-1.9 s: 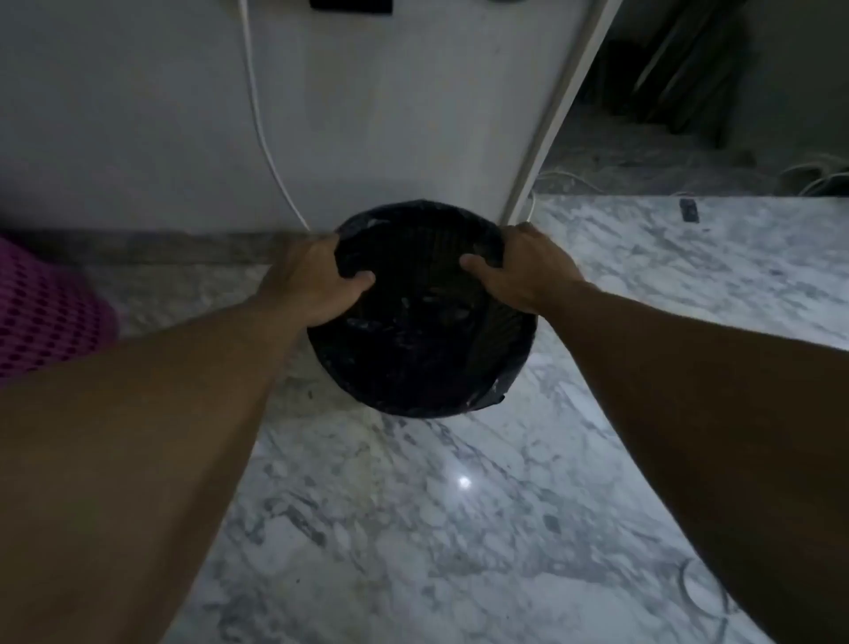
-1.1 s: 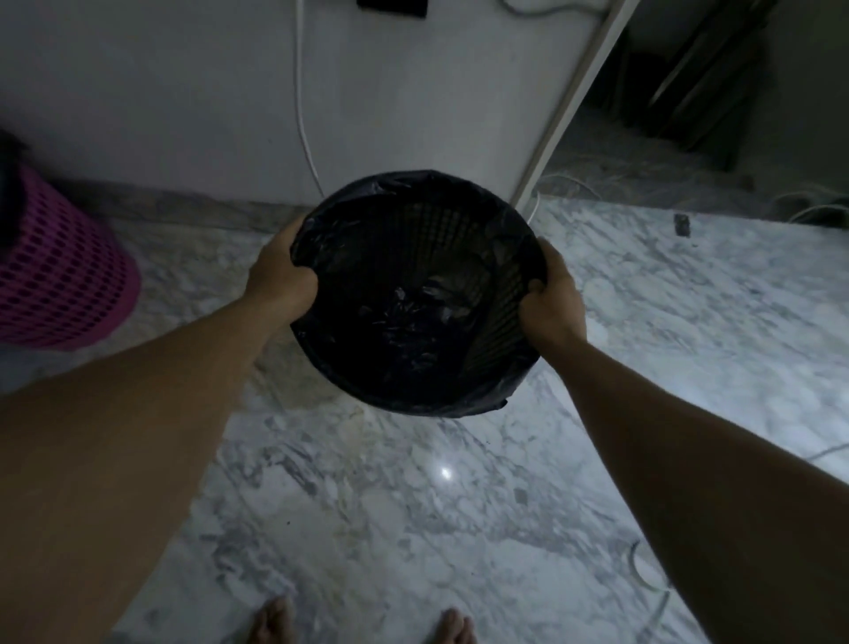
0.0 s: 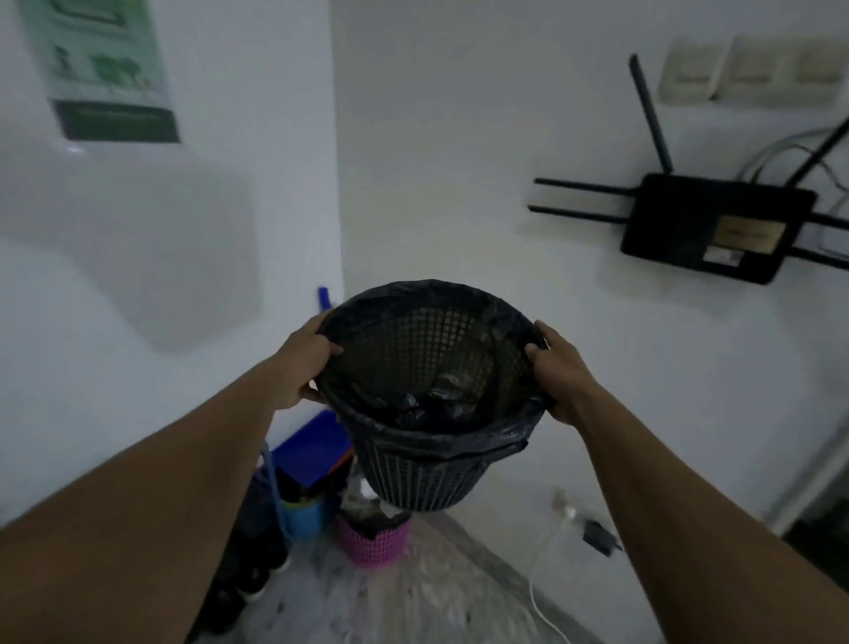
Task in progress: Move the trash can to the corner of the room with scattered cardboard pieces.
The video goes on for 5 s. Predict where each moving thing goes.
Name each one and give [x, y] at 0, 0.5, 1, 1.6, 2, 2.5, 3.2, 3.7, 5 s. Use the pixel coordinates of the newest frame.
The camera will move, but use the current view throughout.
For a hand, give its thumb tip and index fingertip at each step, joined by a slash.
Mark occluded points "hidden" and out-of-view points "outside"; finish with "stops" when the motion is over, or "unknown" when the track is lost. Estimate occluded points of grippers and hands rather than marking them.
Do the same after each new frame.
black mesh trash can with liner: [431, 392] [148, 380] hidden hidden hidden hidden hidden hidden hidden
left hand: [329, 354]/[347, 313] outside unknown
right hand: [533, 348]/[525, 326] [251, 283]/[224, 265] unknown

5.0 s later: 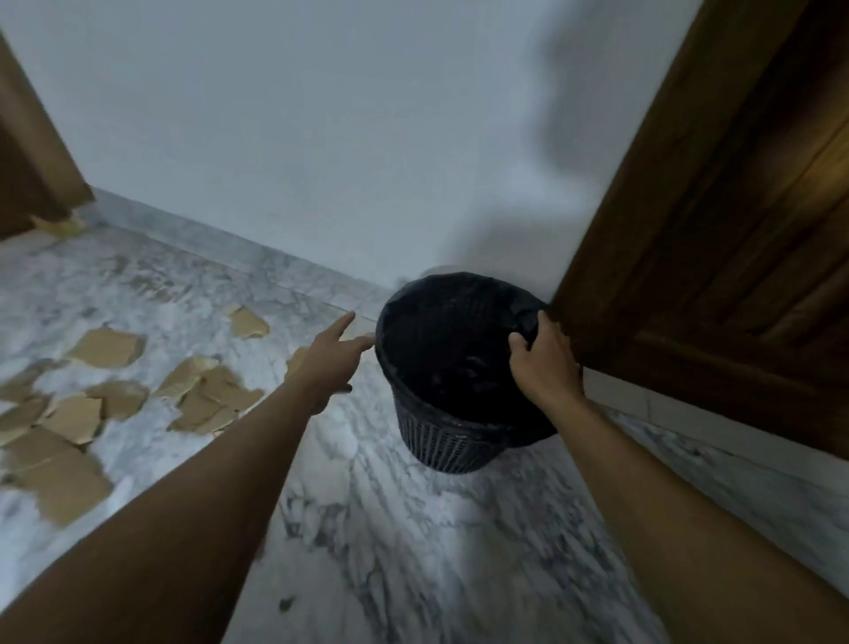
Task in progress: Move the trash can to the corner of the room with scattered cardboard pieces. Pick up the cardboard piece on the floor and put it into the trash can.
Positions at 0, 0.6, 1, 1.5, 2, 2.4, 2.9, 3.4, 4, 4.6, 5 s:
bunch of torn cardboard pieces: hidden [196, 507] [193, 507] [136, 556] [125, 567] [119, 590] [107, 605] [143, 579] [291, 360] [476, 353] [476, 353]
left hand: [374, 334]/[353, 310] [177, 546]/[124, 521] [200, 523]/[118, 514] [93, 580]/[25, 599] [101, 572]/[8, 603] [85, 595]/outside [61, 605]/outside [71, 576]/[49, 586] [251, 325]/[207, 298] [462, 287]/[437, 260] [432, 314]/[411, 288]
right hand: [516, 330]/[545, 309] [266, 390]/[289, 362] [234, 388]/[260, 356] [131, 500]/[134, 484] [103, 515]/[116, 484] [91, 560]/[136, 469] [68, 571]/[72, 531] [102, 524]/[116, 476] [273, 291]/[279, 271] [494, 256]/[498, 253] [512, 280]/[516, 275]

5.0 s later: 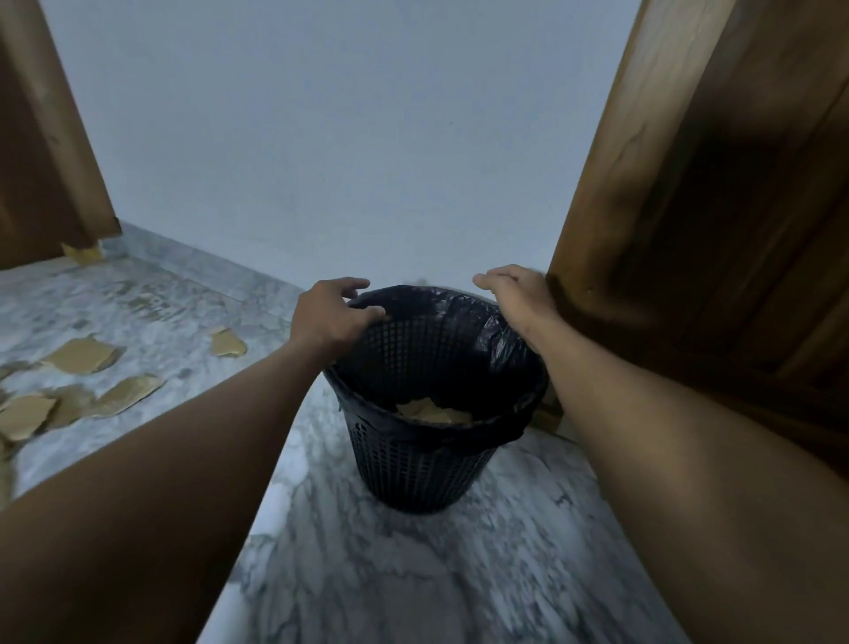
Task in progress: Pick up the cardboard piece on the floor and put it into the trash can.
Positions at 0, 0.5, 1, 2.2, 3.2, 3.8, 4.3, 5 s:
left hand: [384, 307]/[368, 283] [158, 375]/[140, 356] outside outside outside outside outside outside
right hand: [472, 277]/[479, 277] [261, 306]/[281, 290] outside outside outside outside outside outside

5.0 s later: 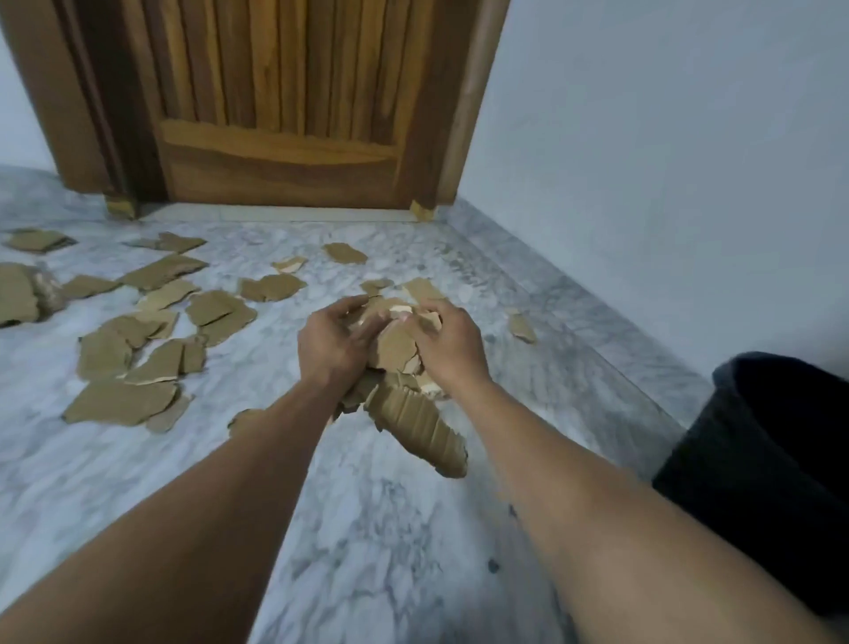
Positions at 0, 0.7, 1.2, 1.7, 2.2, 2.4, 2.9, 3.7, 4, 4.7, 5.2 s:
bunch of torn cardboard pieces: [401, 378] outside [847, 519] hidden hidden hidden hidden hidden hidden hidden hidden
bunch of cardboard pieces with printed scrap: hidden hidden hidden [415, 321] [407, 312] [404, 325] [398, 320] [384, 361] [362, 379] [328, 423] [334, 422]
rounded corrugated cardboard piece: [459, 338] [459, 338] [459, 338] [459, 338] [459, 338] [459, 338] [459, 338] [459, 338] [459, 338] [459, 338] [426, 403]
left hand: [388, 310]/[371, 299] outside/[838, 320] [756, 319]/[729, 319] [476, 324]/[457, 315] [420, 324]/[394, 295] [417, 335]/[397, 319] [404, 322]/[379, 305] [381, 362]/[351, 343] [357, 388]/[292, 363] [340, 407]/[265, 392] [344, 418]/[271, 395]
right hand: [404, 313]/[417, 307] outside [826, 327]/[814, 334] [541, 310]/[551, 309] [490, 308]/[520, 304] [493, 313]/[518, 315] [410, 296]/[411, 290] [436, 322]/[449, 317] [397, 344]/[411, 336] [335, 390]/[332, 373] [358, 386]/[377, 368]

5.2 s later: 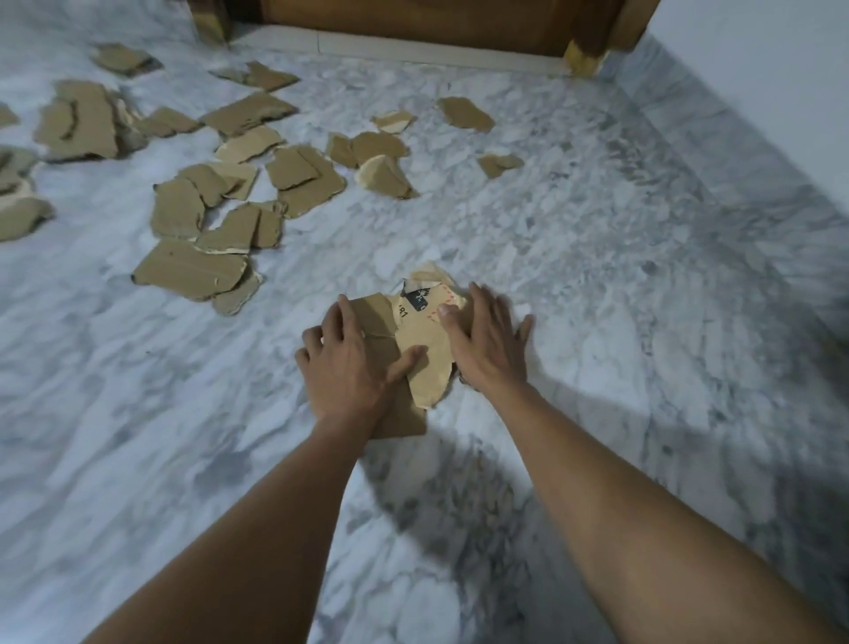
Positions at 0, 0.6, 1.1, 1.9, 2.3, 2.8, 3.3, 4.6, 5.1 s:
bunch of cardboard pieces with printed scrap: [409, 345] [398, 347] [475, 334] hidden outside stops
rounded corrugated cardboard piece: [526, 334] [444, 432] [483, 430] outside outside outside outside [752, 643] [709, 616]
creased brown cardboard piece: [318, 329] [318, 329] [318, 329] [318, 329] [318, 329] [318, 329] [411, 370] [552, 460] [532, 473]
left hand: [420, 345]/[336, 297] [397, 336]/[332, 306] [473, 290]/[421, 259] unknown
right hand: [445, 305]/[474, 282] [411, 307]/[437, 303] [514, 284]/[514, 293] unknown

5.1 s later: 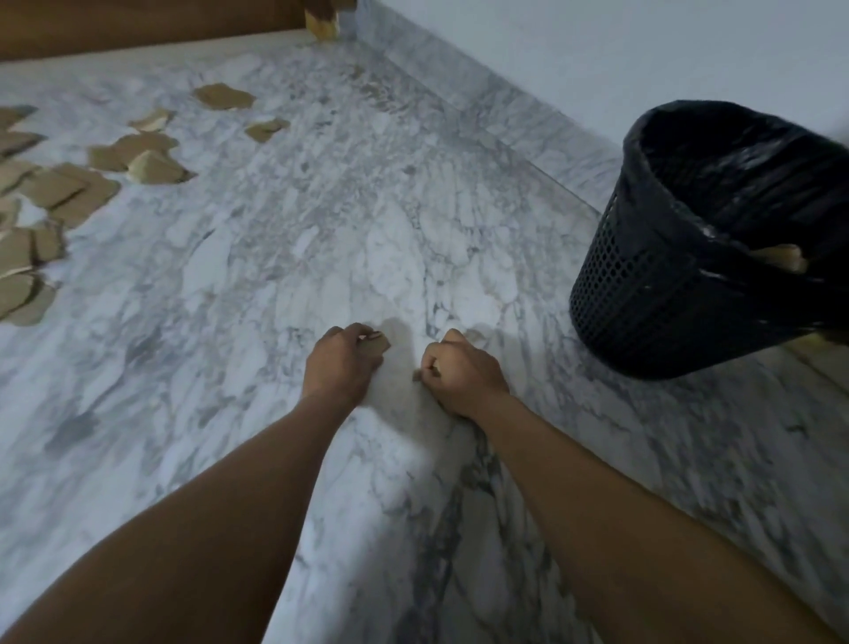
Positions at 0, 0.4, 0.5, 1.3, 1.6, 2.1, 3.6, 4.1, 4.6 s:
black mesh trash can with liner: [716, 239] [716, 239] [716, 239] [716, 239] [716, 239] [722, 251] [369, 63] [521, 169] [521, 169]
rounded corrugated cardboard piece: [454, 348] [514, 352] [547, 315] [485, 399] [595, 241] hidden hidden hidden hidden
creased brown cardboard piece: [371, 345] [400, 302] [431, 258] [421, 313] [513, 187] hidden hidden hidden hidden
left hand: [375, 358]/[370, 332] [401, 311]/[401, 288] [429, 266]/[428, 246] [419, 306]/[418, 298] [497, 188]/[495, 180] [685, 160]/[674, 114] outside [166, 115]/[114, 94] [141, 166]/[96, 151]
right hand: [429, 364]/[432, 373] [478, 317]/[486, 328] [507, 270]/[519, 280] [464, 379]/[463, 385] [556, 192]/[562, 201] outside outside [187, 48]/[197, 20] [194, 80]/[219, 71]

